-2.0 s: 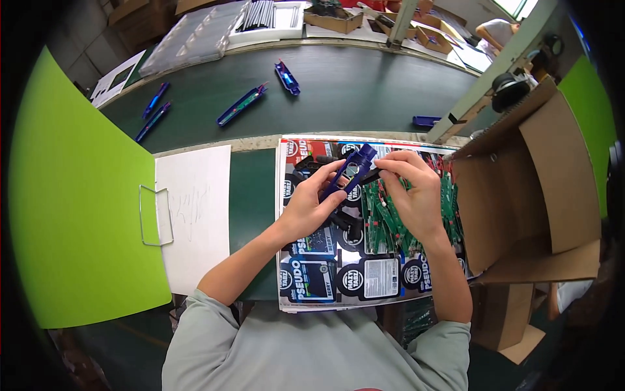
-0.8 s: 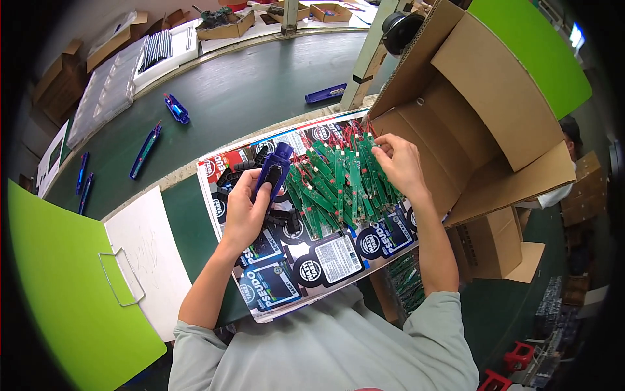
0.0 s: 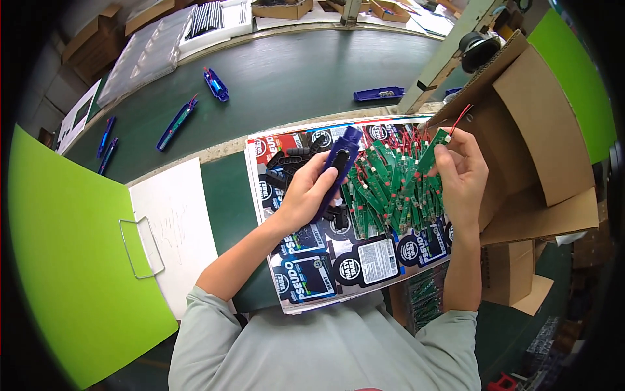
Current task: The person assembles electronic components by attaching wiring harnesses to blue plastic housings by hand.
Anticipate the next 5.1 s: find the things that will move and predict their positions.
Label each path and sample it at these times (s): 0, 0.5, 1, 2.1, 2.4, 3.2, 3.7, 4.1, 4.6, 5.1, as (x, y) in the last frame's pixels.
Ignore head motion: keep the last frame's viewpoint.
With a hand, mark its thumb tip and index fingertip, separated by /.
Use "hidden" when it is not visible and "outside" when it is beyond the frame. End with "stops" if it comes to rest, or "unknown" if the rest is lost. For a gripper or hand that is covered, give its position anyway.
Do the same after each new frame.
blue plastic housing: (336, 170) (340, 177) (337, 175) (348, 179) (346, 177) (318, 75) (376, 75) (361, 81) stops
blue plastic housing: (378, 94) (378, 94) (378, 94) (378, 94) (378, 94) (378, 94) (378, 94) (378, 94) (326, 94) (345, 163)
green circuit board with red wires: (432, 152) (360, 168) (339, 180) (349, 172) (347, 170) (318, 70) (377, 70) (362, 78) stops
black oval button insert: hidden hidden hidden hidden hidden (337, 215) (380, 258) (377, 252) (394, 217) (381, 190)
left hand: (334, 169)/(342, 156) (334, 169)/(348, 156) (333, 164)/(347, 150) (344, 187)/(350, 157) (334, 180)/(340, 152) (310, 80)/(310, 70) (372, 77)/(367, 67) (359, 80)/(350, 73) (309, 99)/(308, 95) (333, 177)/(344, 153)
right hand: (439, 147)/(439, 132) (380, 150)/(381, 132) (362, 164)/(365, 144) (353, 167)/(377, 140) (351, 170)/(371, 144) (349, 226)/(344, 208) (380, 263)/(386, 246) (378, 257)/(386, 242) (391, 222)/(396, 207) (387, 190)/(391, 174)

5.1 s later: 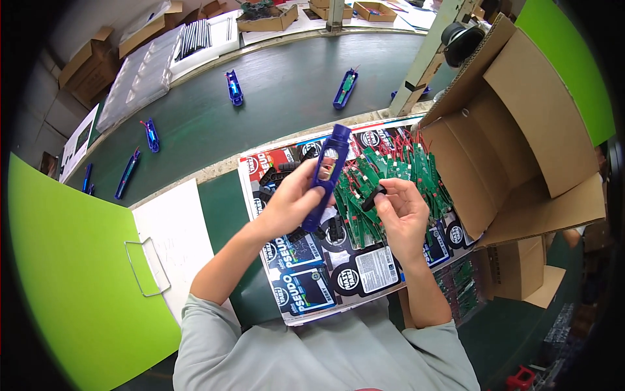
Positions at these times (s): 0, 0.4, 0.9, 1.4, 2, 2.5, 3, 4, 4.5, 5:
blue plastic housing: (326, 177) (333, 178) (339, 187) (351, 190) (323, 206) (329, 208) (332, 192) (327, 189) (325, 186) (301, 197)
black oval button insert: (372, 198) (341, 181) (340, 184) (341, 187) (327, 189) (329, 195) (332, 178) (326, 174) (329, 172) (313, 185)
pile of green circuit boards: (391, 181) (391, 181) (391, 181) (391, 181) (390, 189) (378, 181) (365, 167) stops
left hand: (322, 190)/(331, 163) (335, 198)/(342, 175) (332, 194)/(337, 178) (333, 194)/(338, 177) (327, 196)/(334, 190) (328, 204)/(335, 197) (333, 187)/(338, 183) (326, 181)/(331, 177) (329, 179)/(333, 174) (312, 190)/(318, 187)
right hand: (377, 198)/(381, 181) (352, 178)/(355, 169) (347, 181)/(376, 165) (345, 181)/(363, 171) (422, 205)/(443, 184) (392, 208)/(421, 182) (416, 161)/(419, 153) (414, 176)/(417, 162) (417, 152)/(420, 147) (401, 129)/(404, 125)

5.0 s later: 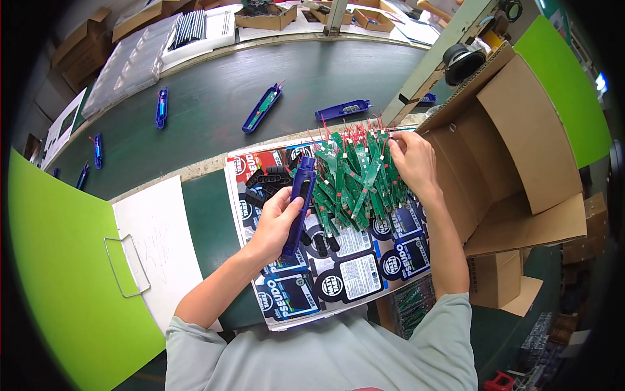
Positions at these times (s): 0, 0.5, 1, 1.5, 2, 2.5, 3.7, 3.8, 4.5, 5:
blue plastic housing: (299, 205) (228, 171) (253, 181) (264, 186) (263, 189) (266, 205) (271, 207) (274, 208) (265, 201) (243, 113)
green circuit board with red wires: hidden hidden hidden hidden (324, 174) (333, 181) (276, 210) (276, 211) (265, 192) (244, 106)
black oval button insert: (303, 192) (259, 155) (285, 172) (290, 176) (292, 176) (301, 179) hidden hidden hidden hidden
left hand: (302, 197)/(307, 194) (261, 164)/(265, 162) (280, 180)/(288, 170) (286, 183)/(291, 179) (289, 183)/(293, 180) (290, 182)/(302, 172) (291, 182)/(305, 166) (292, 185)/(307, 168) (286, 186)/(290, 163) (256, 110)/(255, 98)
right hand: (394, 142)/(397, 138) (326, 198)/(329, 191) (331, 194)/(333, 186) (339, 165)/(344, 154) (333, 174)/(343, 163) (354, 161)/(358, 141) (311, 186)/(313, 168) (312, 185)/(314, 167) (312, 181)/(325, 157) (288, 216)/(285, 201)

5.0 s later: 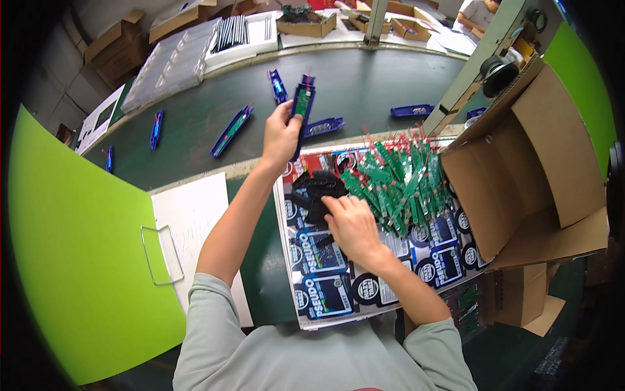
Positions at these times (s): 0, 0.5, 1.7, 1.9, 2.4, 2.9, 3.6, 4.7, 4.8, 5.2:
blue plastic housing: (301, 113) (362, 92) (284, 116) stops
blue plastic housing: (320, 127) (320, 127) (309, 131) (352, 167) (361, 177) (347, 168) (356, 185) (360, 187) (359, 186) (363, 191)
green circuit board with red wires: (302, 107) (363, 89) (287, 116) stops
green circuit board with red wires: hidden hidden hidden hidden hidden (411, 183) (397, 184) (358, 195) (358, 195) (362, 191)
black oval button insert: hidden hidden (370, 185) (355, 169) (359, 177) (348, 163) (363, 173) (365, 172) (365, 171) hidden
left hand: (302, 114)/(300, 103) (360, 98)/(357, 92) (293, 140)/(295, 130) (337, 180)/(342, 163) (348, 186)/(347, 176) (341, 173)/(344, 165) (352, 180)/(362, 173) (347, 177)/(362, 167) (347, 176)/(362, 166) (352, 186)/(365, 179)
right hand: (329, 218)/(327, 203) (332, 224)/(327, 209) (380, 182)/(382, 174) (369, 164)/(374, 156) (368, 169)/(391, 151) (427, 165)/(431, 164) (411, 178)/(418, 158) (378, 182)/(383, 167) (378, 182)/(382, 168) (376, 180)/(388, 159)

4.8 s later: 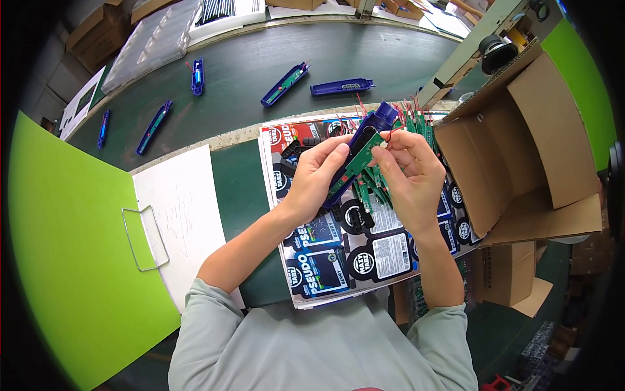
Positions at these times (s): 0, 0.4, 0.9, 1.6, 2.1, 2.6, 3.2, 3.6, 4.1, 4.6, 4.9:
blue plastic housing: (358, 154) (376, 159) (393, 121) (378, 60) (392, 63) (304, 74) stops
blue plastic housing: (342, 87) (342, 87) (342, 87) (342, 87) (342, 87) (342, 87) (334, 126) (340, 135) (346, 138) (334, 133) (335, 134)
green circuit board with red wires: (356, 163) (373, 160) (389, 112) (379, 54) (393, 61) (305, 74) stops
black oval button insert: hidden hidden hidden hidden hidden (323, 188) (361, 156) (343, 143) (344, 148) (330, 135) (331, 134)
left hand: (345, 144)/(359, 135) (350, 154)/(362, 148) (323, 128)/(328, 116) (352, 70)/(350, 64) (371, 77)/(365, 71) (302, 92)/(296, 85) (317, 138)/(320, 129) (332, 158)/(337, 143) (329, 154)/(333, 141) (326, 144)/(330, 130) (326, 144)/(330, 129)
right hand: (378, 150)/(383, 135) (375, 149)/(389, 127) (365, 156)/(381, 135) (327, 199)/(326, 193) (324, 211)/(316, 195) (335, 197)/(334, 184) (372, 156)/(373, 147) (355, 141)/(359, 133) (350, 143)/(379, 130) (388, 149)/(389, 142) (362, 146)/(362, 138)

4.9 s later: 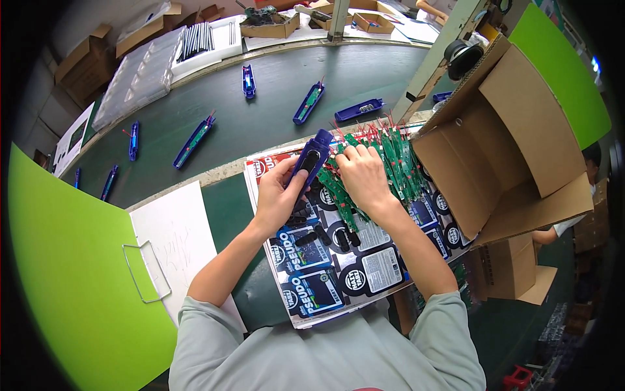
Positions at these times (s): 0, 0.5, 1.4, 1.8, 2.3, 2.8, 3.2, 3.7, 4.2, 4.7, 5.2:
blue plastic housing: (309, 164) (309, 168) (315, 176) (318, 183) (326, 178) (264, 133) (305, 102) (363, 92) (348, 99) stops
blue plastic housing: (358, 109) (358, 109) (358, 109) (358, 109) (358, 109) (358, 109) (358, 109) (358, 109) (358, 109) (292, 105) (340, 160)
green circuit board with red wires: (341, 153) (354, 148) (316, 188) (314, 190) (327, 175) (264, 128) (306, 97) (365, 87) (349, 97) stops
black oval button insert: (310, 161) (313, 161) (322, 163) hidden hidden hidden hidden hidden hidden hidden hidden
black oval button insert: hidden hidden hidden hidden hidden hidden hidden hidden (280, 206) (323, 180) (344, 160)
left hand: (306, 171)/(309, 157) (311, 172)/(315, 160) (308, 171)/(319, 158) (311, 174)/(323, 163) (322, 187)/(326, 166) (266, 131)/(267, 117) (301, 102)/(301, 91) (362, 92)/(357, 83) (334, 97)/(328, 89) (284, 113)/(282, 111) (330, 176)/(331, 158)
right hand: (342, 169)/(342, 161) (365, 148)/(368, 135) (334, 176)/(335, 162) (328, 177)/(328, 161) (331, 174)/(359, 140) (310, 209)/(310, 198) (287, 228)/(285, 213) (293, 226)/(290, 217) (292, 223)/(289, 212) (326, 187)/(326, 175) (357, 154)/(360, 148)

